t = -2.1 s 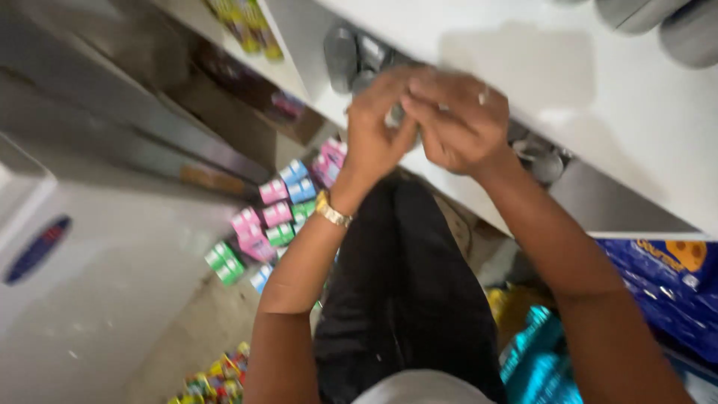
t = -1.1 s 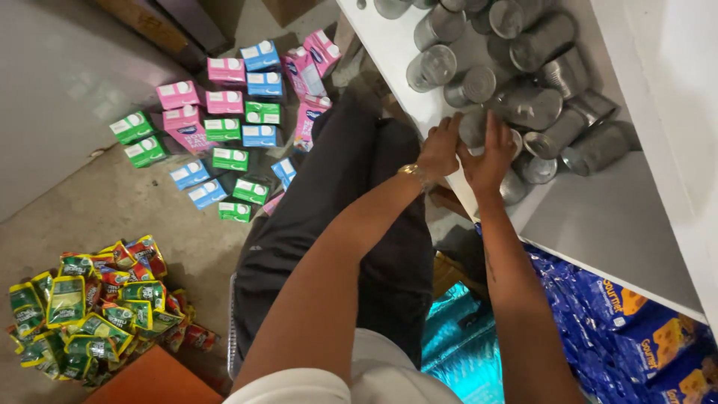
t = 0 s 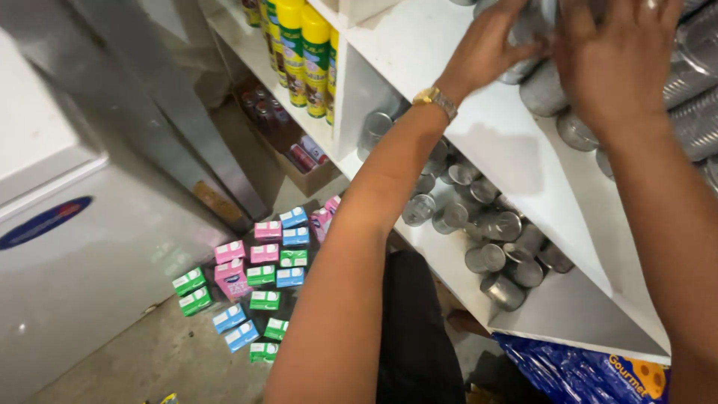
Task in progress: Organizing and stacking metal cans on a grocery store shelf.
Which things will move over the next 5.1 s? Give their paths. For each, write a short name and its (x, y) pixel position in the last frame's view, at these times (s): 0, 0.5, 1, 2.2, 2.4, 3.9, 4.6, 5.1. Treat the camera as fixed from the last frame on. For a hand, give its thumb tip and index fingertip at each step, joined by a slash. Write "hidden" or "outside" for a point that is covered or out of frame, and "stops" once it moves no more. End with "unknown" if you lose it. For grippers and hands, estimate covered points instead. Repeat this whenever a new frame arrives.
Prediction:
silver metal can: (485, 259) (485, 259) (485, 259) (440, 213) (437, 210) hidden hidden hidden

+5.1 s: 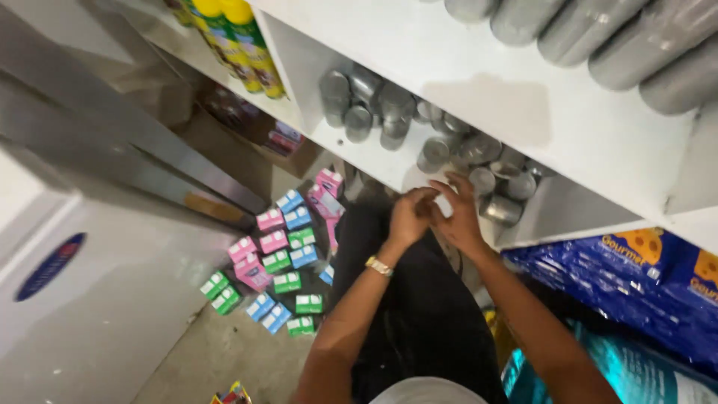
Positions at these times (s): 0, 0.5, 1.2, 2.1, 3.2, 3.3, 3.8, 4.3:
silver metal can: (501, 210) (487, 193) (471, 208) (453, 120) outside outside outside hidden
left hand: (426, 197)/(432, 183) (465, 216)/(469, 208) (440, 216)/(454, 221) (438, 168)/(392, 76) outside outside outside outside
right hand: (432, 198)/(430, 176) (482, 210)/(492, 182) (461, 223)/(484, 193) (499, 116)/(465, 82) outside outside outside unknown

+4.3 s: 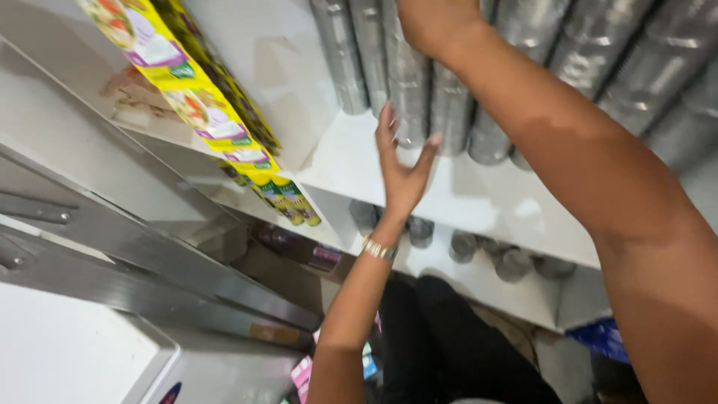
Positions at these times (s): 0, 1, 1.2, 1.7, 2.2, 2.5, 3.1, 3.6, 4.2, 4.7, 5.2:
small silver metal can: hidden hidden hidden hidden (442, 274) (443, 271) (446, 292) (447, 317) (460, 256) (518, 218) (531, 226)
ribbed silver metal can: hidden hidden hidden (435, 215) (444, 229) (436, 239) (443, 262) (443, 285) (438, 210) (489, 163) (507, 165)
ribbed silver metal can: hidden hidden hidden hidden hidden hidden (430, 272) (422, 291) (410, 240) (481, 210) (482, 205)
left hand: (440, 139)/(388, 105) (435, 289)/(427, 276) (432, 283)/(424, 272) (403, 264)/(382, 249) (426, 264)/(397, 238) (425, 278)/(408, 245) (429, 293)/(418, 258) (424, 308)/(418, 280) (426, 264)/(400, 210) (498, 208)/(468, 160) (492, 219)/(461, 164)

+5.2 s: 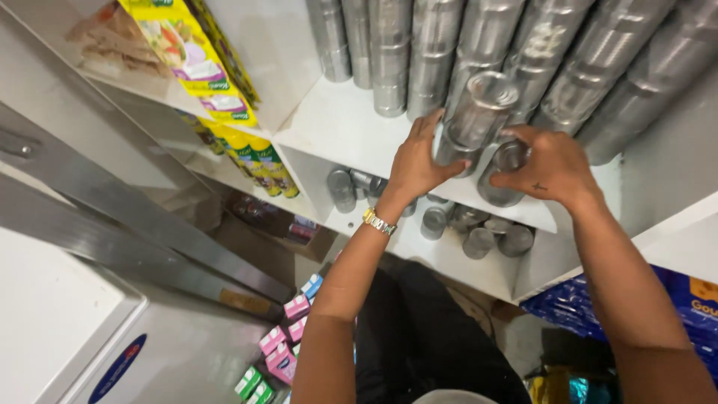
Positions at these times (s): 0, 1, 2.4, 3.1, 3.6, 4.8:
small silver metal can: (504, 174) (360, 116) (364, 87) stops
ribbed silver metal can: (482, 108) (491, 109) (491, 109) (491, 109) (491, 109) (448, 85)
left hand: (467, 167)/(439, 112) (374, 142)/(355, 117) (367, 121)/(347, 92) (366, 120)/(346, 93) (366, 123)/(346, 93) (446, 125)/(425, 78)
right hand: (495, 184)/(508, 133) (367, 135)/(363, 111) (375, 143)/(362, 112) (374, 143)/(362, 111) (374, 142)/(363, 109) (436, 117)/(452, 69)

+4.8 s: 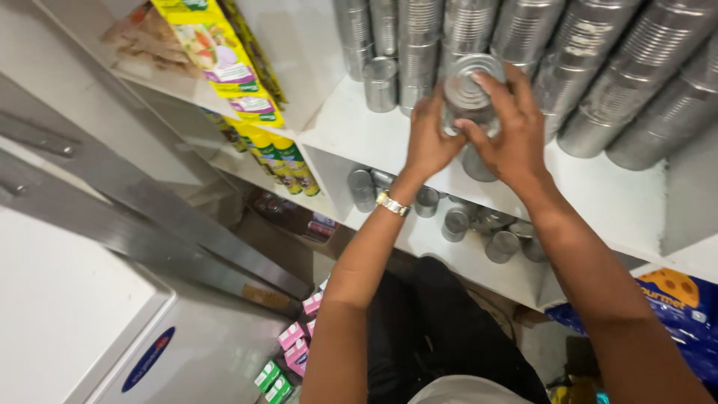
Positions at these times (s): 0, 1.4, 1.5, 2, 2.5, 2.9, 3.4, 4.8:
ribbed silver metal can: (472, 92) (385, 46) (385, 46) (382, 52) (382, 52) hidden hidden hidden
ribbed silver metal can: (480, 164) (480, 164) (480, 164) (480, 164) (469, 145) (379, 52) (373, 12) (385, 113)
left hand: (469, 131)/(447, 82) (386, 79)/(368, 56) (386, 80)/(367, 56) (452, 149)/(417, 102) (480, 170)/(460, 123) (393, 72)/(364, 26) (389, 44)/(357, 5) (401, 118)/(387, 101)
right hand: (458, 125)/(478, 75) (382, 85)/(377, 59) (382, 85)/(376, 59) (459, 121)/(450, 92) (465, 164)/(469, 120) (395, 90)/(374, 54) (388, 39)/outside (415, 107)/(414, 106)

